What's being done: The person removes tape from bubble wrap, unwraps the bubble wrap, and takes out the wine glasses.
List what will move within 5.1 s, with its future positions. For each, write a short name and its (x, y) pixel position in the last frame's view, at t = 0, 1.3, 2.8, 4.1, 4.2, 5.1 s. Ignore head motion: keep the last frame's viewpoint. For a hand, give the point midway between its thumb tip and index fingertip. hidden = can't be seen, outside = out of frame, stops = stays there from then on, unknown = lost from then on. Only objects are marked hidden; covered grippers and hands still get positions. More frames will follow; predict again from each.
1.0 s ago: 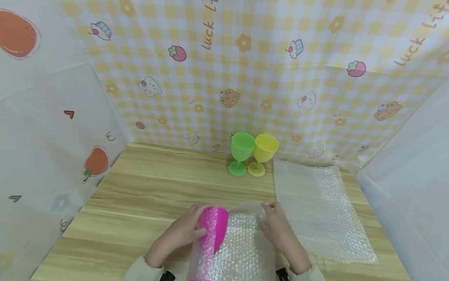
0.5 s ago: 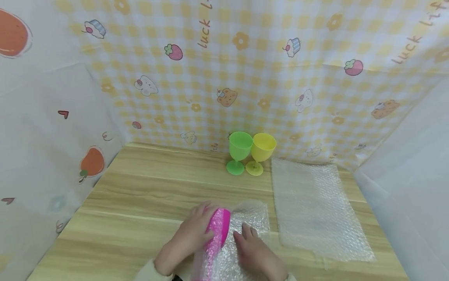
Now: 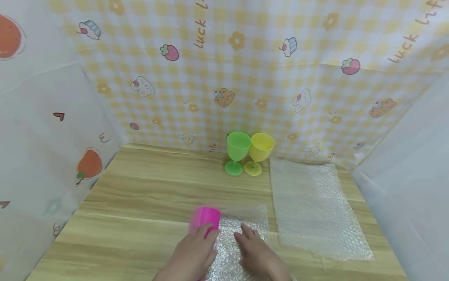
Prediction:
pink plastic wine glass: (207, 221) (186, 233) stops
clear bubble wrap sheet: (228, 247) (214, 248) (211, 239) stops
left hand: (215, 241) (170, 221) (170, 216) (166, 211) stops
right hand: (236, 249) (239, 227) (244, 242) stops

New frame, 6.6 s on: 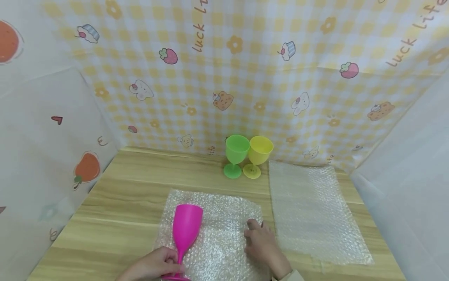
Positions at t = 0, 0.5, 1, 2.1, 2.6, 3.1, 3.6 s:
pink plastic wine glass: (188, 226) (190, 216) (199, 177) (210, 161) (212, 156) (214, 149) (214, 149)
right hand: (242, 245) (243, 244) (243, 244) (243, 238) (245, 233) stops

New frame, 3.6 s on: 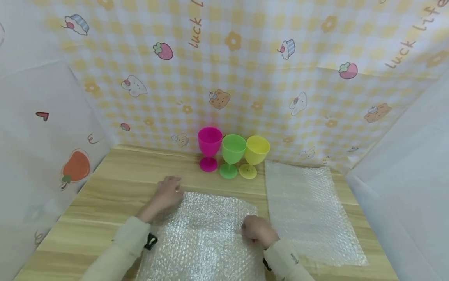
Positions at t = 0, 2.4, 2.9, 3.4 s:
clear bubble wrap sheet: (205, 240) (228, 236) (277, 228) hidden
left hand: (178, 186) outside (229, 262) unknown
right hand: (241, 236) (267, 248) (325, 257) unknown

